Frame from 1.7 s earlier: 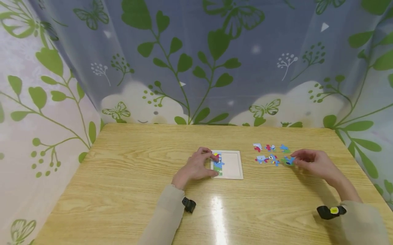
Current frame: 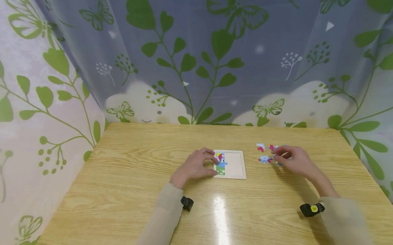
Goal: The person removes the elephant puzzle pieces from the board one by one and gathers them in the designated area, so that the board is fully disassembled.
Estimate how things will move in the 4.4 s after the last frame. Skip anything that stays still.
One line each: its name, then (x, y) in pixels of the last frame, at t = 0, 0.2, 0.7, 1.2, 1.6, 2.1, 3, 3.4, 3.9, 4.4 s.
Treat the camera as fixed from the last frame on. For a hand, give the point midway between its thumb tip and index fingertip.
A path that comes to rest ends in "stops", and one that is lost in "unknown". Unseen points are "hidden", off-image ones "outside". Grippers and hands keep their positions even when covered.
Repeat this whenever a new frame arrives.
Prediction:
right hand: (269, 154) (262, 155) (245, 156) (233, 156) (226, 157) (223, 158) (223, 157) (222, 154) stops

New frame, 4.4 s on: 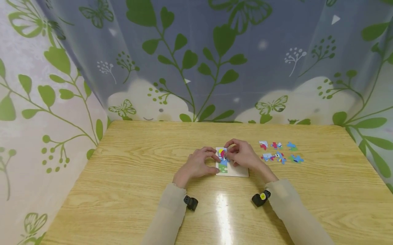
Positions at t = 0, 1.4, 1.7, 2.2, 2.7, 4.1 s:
yellow and red puzzle piece: (222, 154) (241, 159) (247, 162) (260, 167) (269, 170) (272, 169)
right hand: (224, 149) (243, 155) (248, 158) (259, 162) (266, 165) (267, 161)

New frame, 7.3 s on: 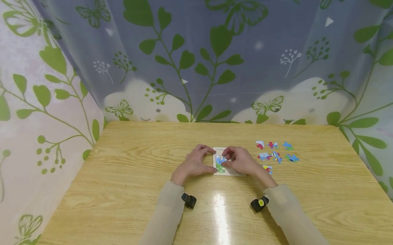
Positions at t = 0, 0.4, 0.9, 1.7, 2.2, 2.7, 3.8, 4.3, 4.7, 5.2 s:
light blue puzzle piece: (220, 161) (220, 161) (220, 160) (220, 160) (223, 160) (233, 160) (261, 165) (273, 168) (280, 170) (282, 173)
right hand: (222, 159) (222, 158) (221, 157) (222, 156) (225, 155) (234, 157) (261, 162) (273, 164) (280, 165) (281, 167)

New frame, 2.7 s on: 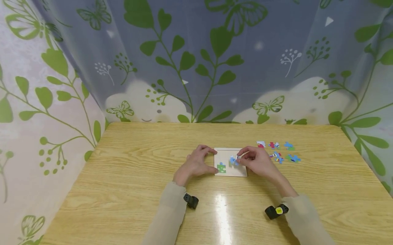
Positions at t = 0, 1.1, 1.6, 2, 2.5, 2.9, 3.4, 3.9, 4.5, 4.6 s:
light blue puzzle piece: (234, 161) (262, 165) (274, 168) (281, 170) stops
right hand: (235, 157) (262, 162) (274, 164) (281, 165) (282, 167) (282, 167) (281, 165) (268, 161) (249, 160) (245, 160)

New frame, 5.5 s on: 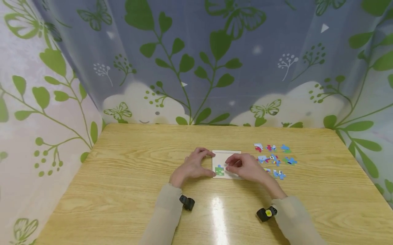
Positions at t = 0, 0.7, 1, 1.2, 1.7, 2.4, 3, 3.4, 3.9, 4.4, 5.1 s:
green puzzle piece with blue tab: (219, 171) (219, 171) (219, 171) (220, 170) (220, 170) (225, 167) (240, 166) (252, 167) (265, 168) (276, 169) (289, 172)
right hand: (225, 165) (221, 169) (221, 169) (222, 168) (223, 167) (227, 164) (242, 163) (252, 164) (265, 163) (276, 164) (287, 167)

